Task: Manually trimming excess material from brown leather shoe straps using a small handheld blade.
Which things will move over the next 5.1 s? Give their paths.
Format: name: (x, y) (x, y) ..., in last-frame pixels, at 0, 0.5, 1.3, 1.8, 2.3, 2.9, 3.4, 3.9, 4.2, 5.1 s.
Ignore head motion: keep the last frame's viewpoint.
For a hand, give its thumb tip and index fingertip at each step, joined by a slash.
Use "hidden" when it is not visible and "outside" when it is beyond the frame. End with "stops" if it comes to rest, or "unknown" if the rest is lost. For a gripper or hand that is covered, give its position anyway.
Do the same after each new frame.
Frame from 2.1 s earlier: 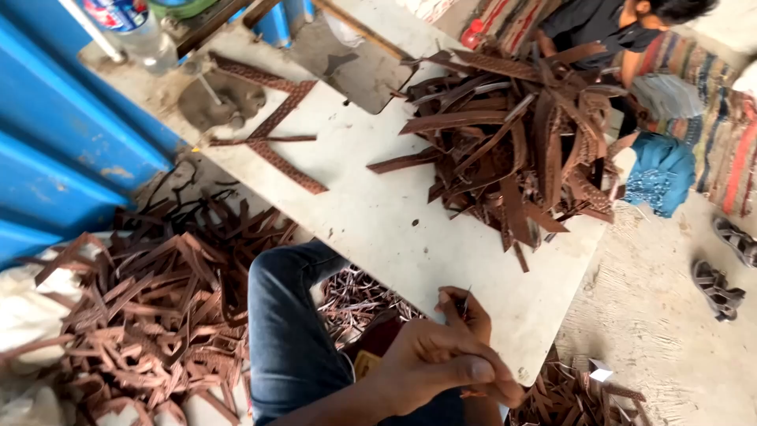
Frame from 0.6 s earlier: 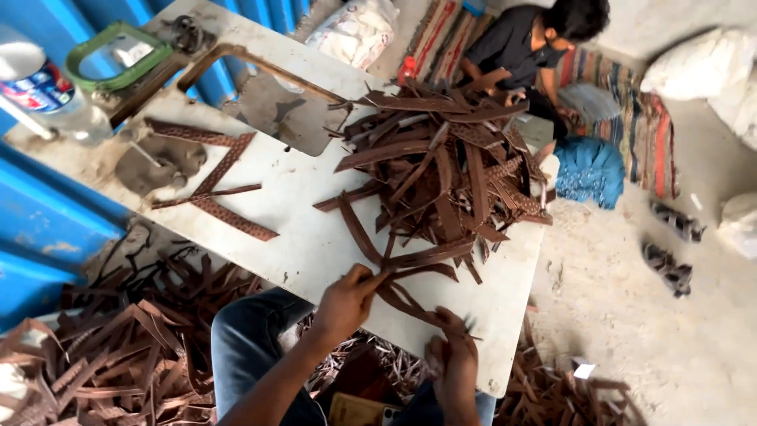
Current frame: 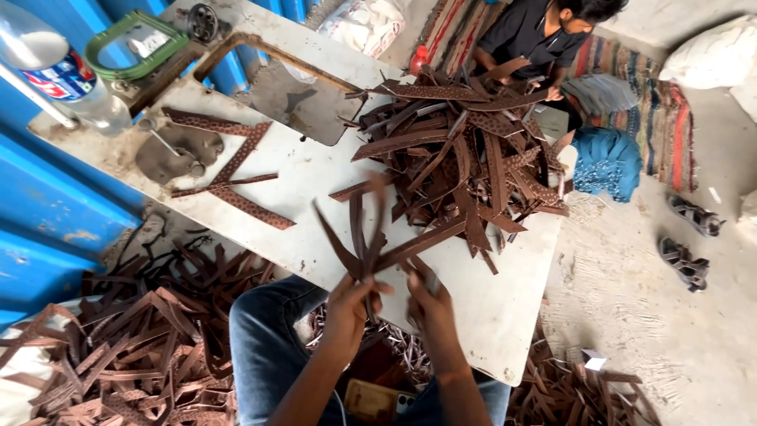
small red-handled trimming blade: (423, 277) (473, 297) (573, 338) (602, 342) (669, 270) (518, 242) (493, 340) (477, 360) (490, 352) (455, 311)
brown leather V-shaped strap: (358, 251) (410, 302) (500, 283) (451, 347) (310, 274) (348, 261) (469, 298) (433, 303) stops
brown leather V-shaped strap: (402, 251) (463, 318) (569, 302) (573, 316) (658, 246) (488, 153) stops
left hand: (367, 277)/(376, 270) (373, 328)/(368, 299) (275, 262)/(294, 265) (440, 352)/(446, 345) (295, 285)/(304, 289) (330, 281)/(339, 264) (446, 335)/(450, 332) (415, 314)/(420, 300) (406, 314)/(420, 297) (422, 307)/(421, 310)
right hand: (409, 277)/(405, 265) (428, 318)/(431, 309) (556, 294)/(543, 287) (550, 317)/(533, 314) (647, 229)/(633, 235) (510, 211)/(503, 204) (494, 313)/(475, 292) (465, 332)/(453, 342) (468, 344)/(466, 344) (444, 308)/(449, 313)

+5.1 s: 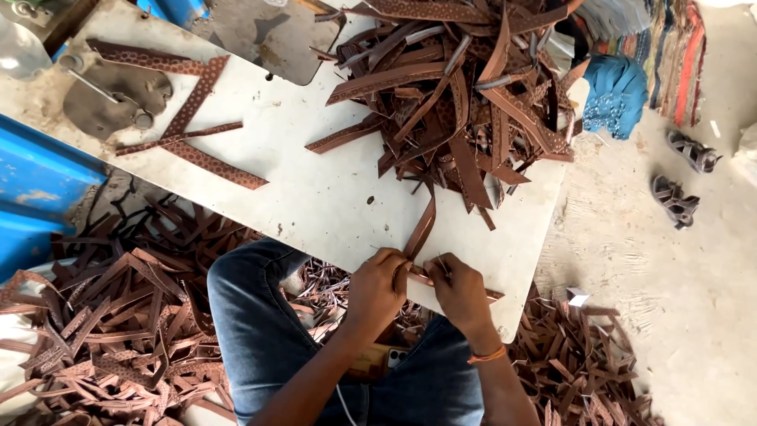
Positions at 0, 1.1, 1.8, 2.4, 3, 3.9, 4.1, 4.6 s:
right hand: (429, 266)/(435, 270) (426, 277)/(444, 286) (431, 278)/(446, 285) (427, 278)/(442, 283) (427, 276)/(443, 282) (429, 281)/(444, 288) stops

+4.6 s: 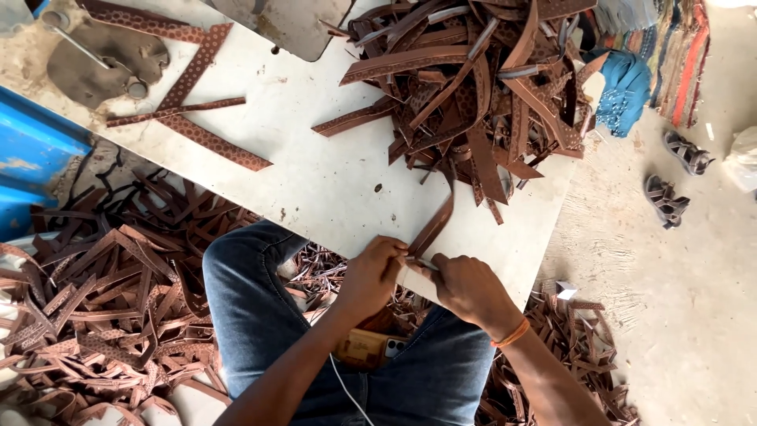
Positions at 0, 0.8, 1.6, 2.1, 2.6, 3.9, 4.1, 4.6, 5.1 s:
small red-handled trimming blade: (427, 264) (426, 263) (414, 265) (416, 270) (416, 268) (472, 284) (481, 286) (476, 292) (428, 295)
brown leather V-shaped strap: (512, 76) (512, 76) (512, 76) (512, 76) (512, 76) (512, 76) (512, 76) (533, 102) (380, 253)
left hand: (401, 260)/(400, 260) (392, 260)/(395, 252) (382, 263)/(386, 265) (387, 261)/(385, 259) (390, 254)/(385, 253) (349, 292)/(349, 284) (396, 242)/(388, 242) (511, 111)/(503, 109) (370, 267)/(363, 256)
right hand: (430, 271)/(440, 282) (427, 269)/(437, 275) (414, 268)/(419, 271) (410, 280)/(424, 279) (410, 275)/(424, 280) (352, 306)/(356, 265) (454, 277)/(452, 268) (459, 275)/(451, 273) (421, 291)/(431, 275)

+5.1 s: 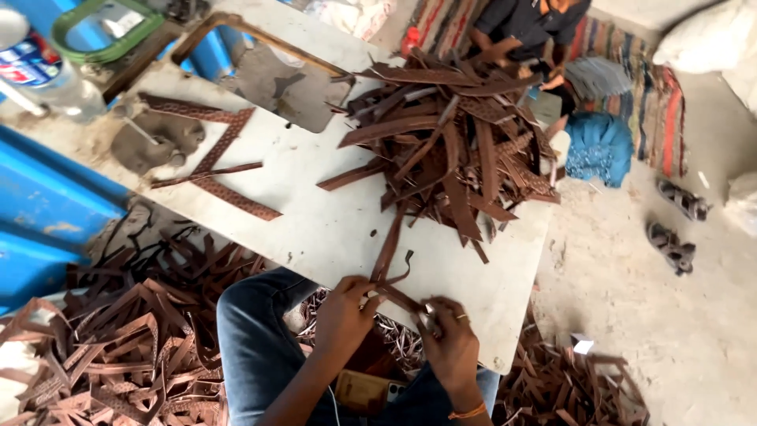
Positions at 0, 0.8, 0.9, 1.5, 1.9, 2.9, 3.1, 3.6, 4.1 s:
small red-handled trimming blade: (431, 318) (438, 286) (434, 288) (410, 306) (423, 309) (416, 301) stops
brown leather V-shaped strap: (387, 282) (403, 289) (401, 290) (401, 285) (405, 288) stops
left hand: (379, 295)/(373, 286) (396, 301)/(393, 292) (395, 300)/(393, 291) (398, 315)/(397, 293) (398, 297)/(396, 298) (403, 305)/(401, 302) (398, 295)/(398, 298) stops
right hand: (424, 315)/(433, 301) (411, 287)/(424, 280) (415, 291)/(427, 276) (399, 308)/(401, 303) (415, 313)/(428, 309) stops

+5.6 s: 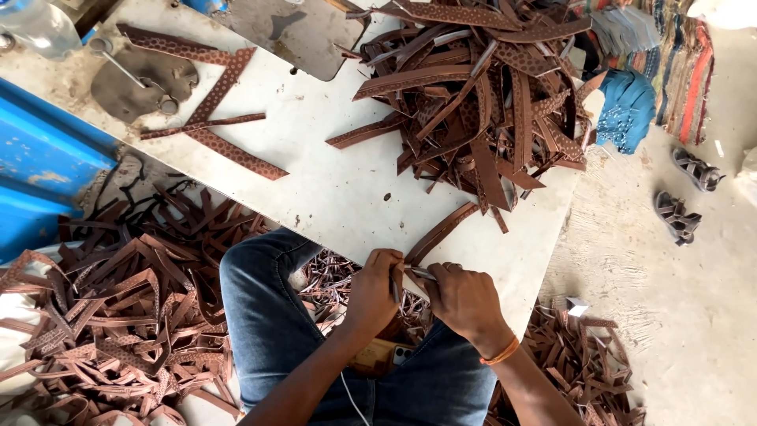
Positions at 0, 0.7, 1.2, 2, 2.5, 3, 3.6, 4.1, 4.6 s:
small red-handled trimming blade: (421, 273) (421, 271) (420, 273) (414, 289) (447, 292) (477, 296) (484, 289) (463, 298) (444, 271)
brown dotted leather strap: (410, 77) (410, 77) (410, 77) (410, 77) (410, 77) (437, 69) (380, 245) (394, 254) (403, 257)
left hand: (399, 265)/(396, 264) (395, 265)/(392, 264) (389, 261)/(389, 259) (332, 277)/(340, 273) (352, 293)/(355, 289) (426, 61)/(415, 51) (393, 268)/(400, 272) (376, 257)/(386, 245) (382, 279)/(392, 259)
right hand: (422, 281)/(436, 283) (419, 274)/(431, 277) (416, 278)/(427, 276) (407, 293)/(418, 276) (353, 308)/(343, 281) (458, 284)/(449, 281) (466, 280)/(454, 278) (449, 291)/(456, 279) (427, 275)/(437, 270)

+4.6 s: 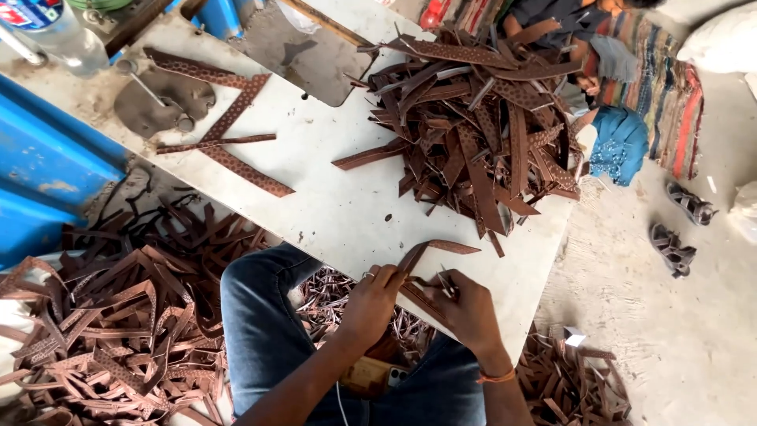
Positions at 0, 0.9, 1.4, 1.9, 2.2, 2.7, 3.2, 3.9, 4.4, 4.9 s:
small red-handled trimming blade: (447, 284) (428, 288) (421, 289) (426, 292) (426, 290) (423, 290) (417, 285) (419, 280) (427, 286) (422, 281)
left hand: (387, 291)/(397, 273) (403, 275)/(400, 278) (405, 276)/(402, 278) (405, 277)/(402, 278) (406, 278)/(403, 280) (405, 278)/(403, 279) (401, 273)/(399, 277) (403, 276)/(400, 278) (398, 275)/(398, 274) (403, 278)/(400, 276)
right hand: (431, 288)/(440, 283) (423, 295)/(432, 286) (423, 295)/(430, 296) (423, 298)/(431, 294) (426, 295)/(431, 295) (426, 298)/(432, 294) (422, 291)/(428, 297) (421, 288)/(430, 293) (427, 289)/(436, 292) (422, 288)/(434, 287)

